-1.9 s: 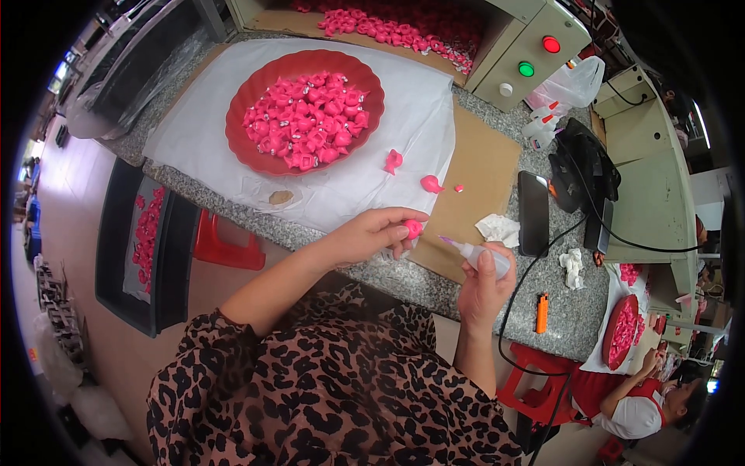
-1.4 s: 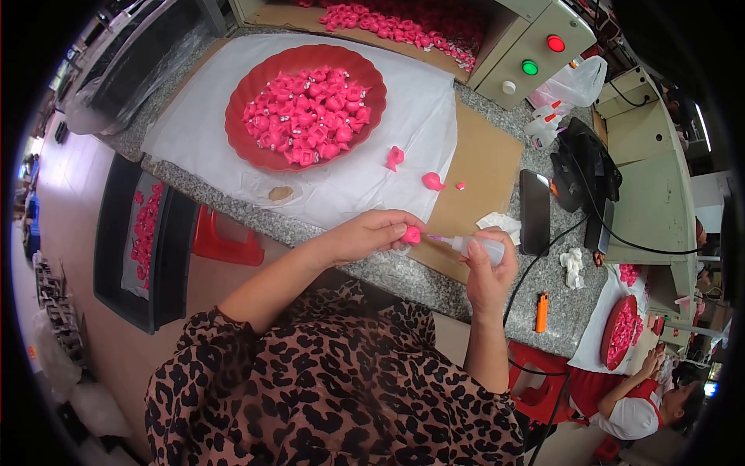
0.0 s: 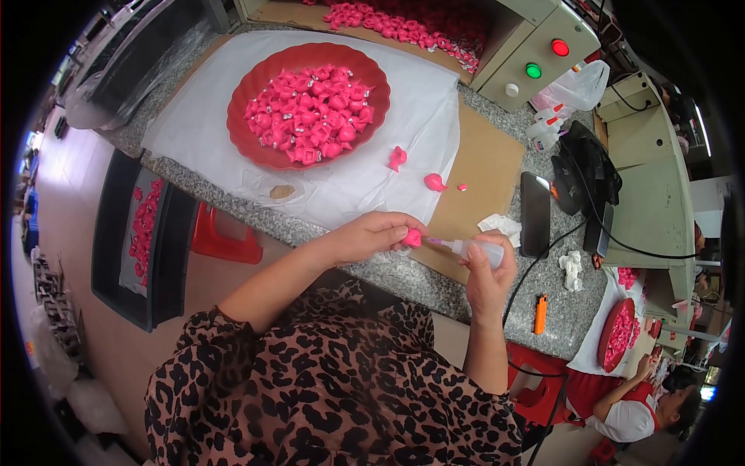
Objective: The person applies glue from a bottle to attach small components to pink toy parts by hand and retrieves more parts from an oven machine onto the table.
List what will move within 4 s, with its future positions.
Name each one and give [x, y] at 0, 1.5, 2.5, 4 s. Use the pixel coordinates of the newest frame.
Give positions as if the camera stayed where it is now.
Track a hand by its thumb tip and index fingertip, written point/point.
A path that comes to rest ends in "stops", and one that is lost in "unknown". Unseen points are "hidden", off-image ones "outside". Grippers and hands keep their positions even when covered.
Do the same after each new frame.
small glue bottle with purple nozzle: [480, 252] [476, 264] [462, 277] [477, 248]
right hand: [473, 248]/[478, 242] [467, 259]/[475, 254] [451, 271]/[465, 265] [481, 248]/[476, 232]

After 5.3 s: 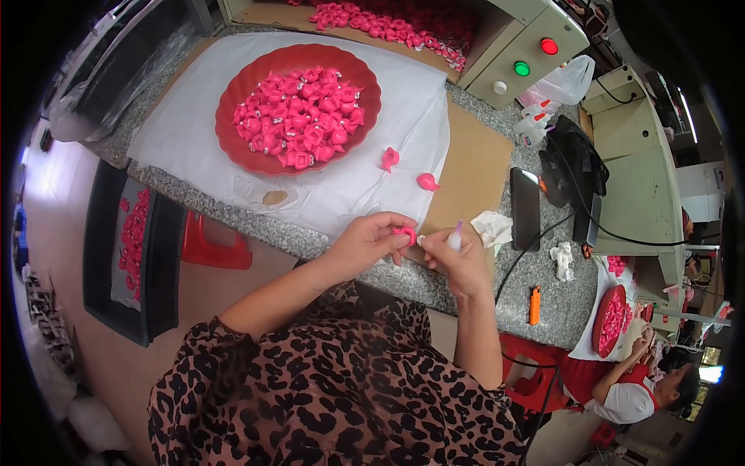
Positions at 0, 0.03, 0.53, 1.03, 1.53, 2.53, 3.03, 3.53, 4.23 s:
small glue bottle with purple nozzle: [454, 241] [453, 242] [445, 243] [437, 249] [431, 264] [444, 259] [508, 243] [503, 246] [499, 256]
pink plastic toy part: [406, 235] [406, 235] [406, 237] [407, 237] [411, 243] [415, 233] [364, 162] hidden hidden
left hand: [408, 241]/[418, 230] [408, 241]/[418, 230] [408, 242]/[416, 232] [409, 239]/[418, 232] [417, 251]/[427, 255] [412, 240]/[419, 241] [360, 171]/[363, 165] [403, 57]/[407, 51] [457, 50]/[458, 46]
right hand: [431, 241]/[430, 244] [429, 243]/[428, 245] [421, 243]/[423, 245] [421, 241]/[414, 241] [422, 250]/[413, 250] [444, 235]/[430, 239] [515, 223]/[514, 214] [496, 231]/[492, 230] [492, 243]/[489, 247]

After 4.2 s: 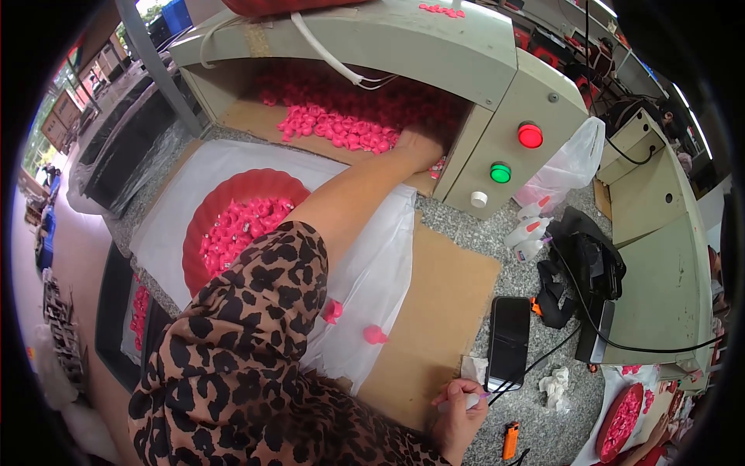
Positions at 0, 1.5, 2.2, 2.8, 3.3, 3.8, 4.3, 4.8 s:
small glue bottle with purple nozzle: [463, 401] [464, 369] [465, 372] [403, 391] [422, 389] [425, 413] [411, 417] [411, 416]
pink plastic toy part: [374, 334] [374, 334] [378, 341] [371, 389] [367, 381] [365, 367] stops
left hand: [441, 141]/[443, 135] [433, 361]/[435, 346] [383, 338]/[367, 320] [371, 389]/[396, 371] [368, 388]/[385, 370] [372, 375]/[373, 363] stops
right hand: [456, 387]/[455, 389] [462, 356]/[458, 346] [486, 362]/[473, 353] [423, 381]/[405, 373] [436, 391]/[430, 375] [421, 412]/[433, 403] [403, 414]/[419, 409] [398, 414]/[417, 408]

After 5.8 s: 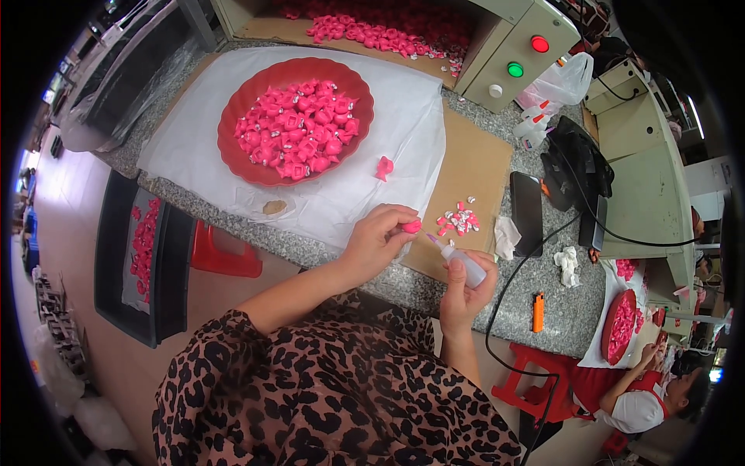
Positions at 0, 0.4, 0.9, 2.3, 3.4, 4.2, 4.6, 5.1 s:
right hand: [458, 264]/[470, 259] [477, 260]/[483, 256] [468, 255]/[476, 251] [468, 253]/[475, 249] [467, 256]/[474, 252] [463, 260]/[472, 255] [456, 264]/[467, 260] [453, 265]/[465, 262]

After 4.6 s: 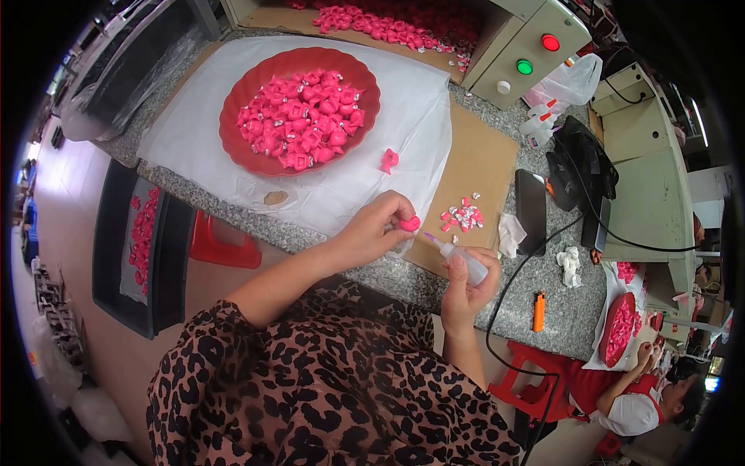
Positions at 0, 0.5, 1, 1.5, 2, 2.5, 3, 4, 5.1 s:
small glue bottle with purple nozzle: [467, 264] [464, 265] [489, 254] [474, 256] [466, 232] [453, 262] [446, 260] [436, 263] [433, 266]
pink plastic toy part: [410, 224] [408, 225] [406, 222] [413, 224] [408, 225] [413, 230] [413, 234] [418, 235] [422, 233]
left hand: [412, 235]/[409, 221] [410, 236]/[407, 222] [411, 239]/[402, 224] [416, 238]/[413, 228] [412, 242]/[419, 219] [414, 234]/[424, 222] [415, 237]/[424, 227] [422, 238]/[433, 241] [426, 239]/[433, 247]
right hand: [459, 260]/[470, 257] [456, 261]/[468, 258] [496, 259]/[493, 241] [477, 253]/[483, 240] [450, 226]/[464, 230] [442, 242]/[440, 241] [431, 243]/[431, 243] [436, 238]/[425, 241] unknown

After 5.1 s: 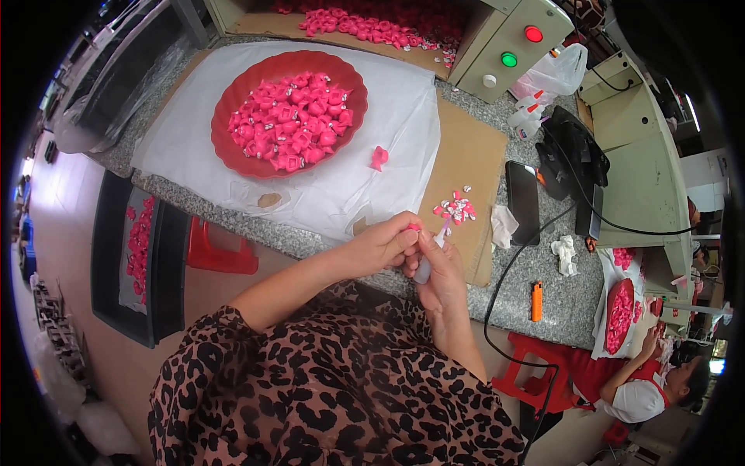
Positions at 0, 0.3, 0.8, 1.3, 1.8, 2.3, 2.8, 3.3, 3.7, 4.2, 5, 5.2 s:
small glue bottle with purple nozzle: [428, 260] [427, 261] [429, 266] [428, 269] [436, 254] [467, 243] [476, 259] [459, 261] [456, 262] [456, 261] [460, 257] [464, 256]
pink plastic toy part: [414, 228] [415, 229] [409, 230] [400, 224] hidden hidden hidden hidden hidden hidden hidden hidden
pink plastic toy part: [380, 157] [380, 157] [380, 157] [380, 157] [381, 156] [410, 213] stops
left hand: [419, 234]/[426, 241] [418, 238]/[424, 244] [406, 225]/[416, 235] [389, 213]/[404, 231] [385, 172]/[365, 155] [409, 215]/[418, 219] [412, 231]/[415, 218] stops

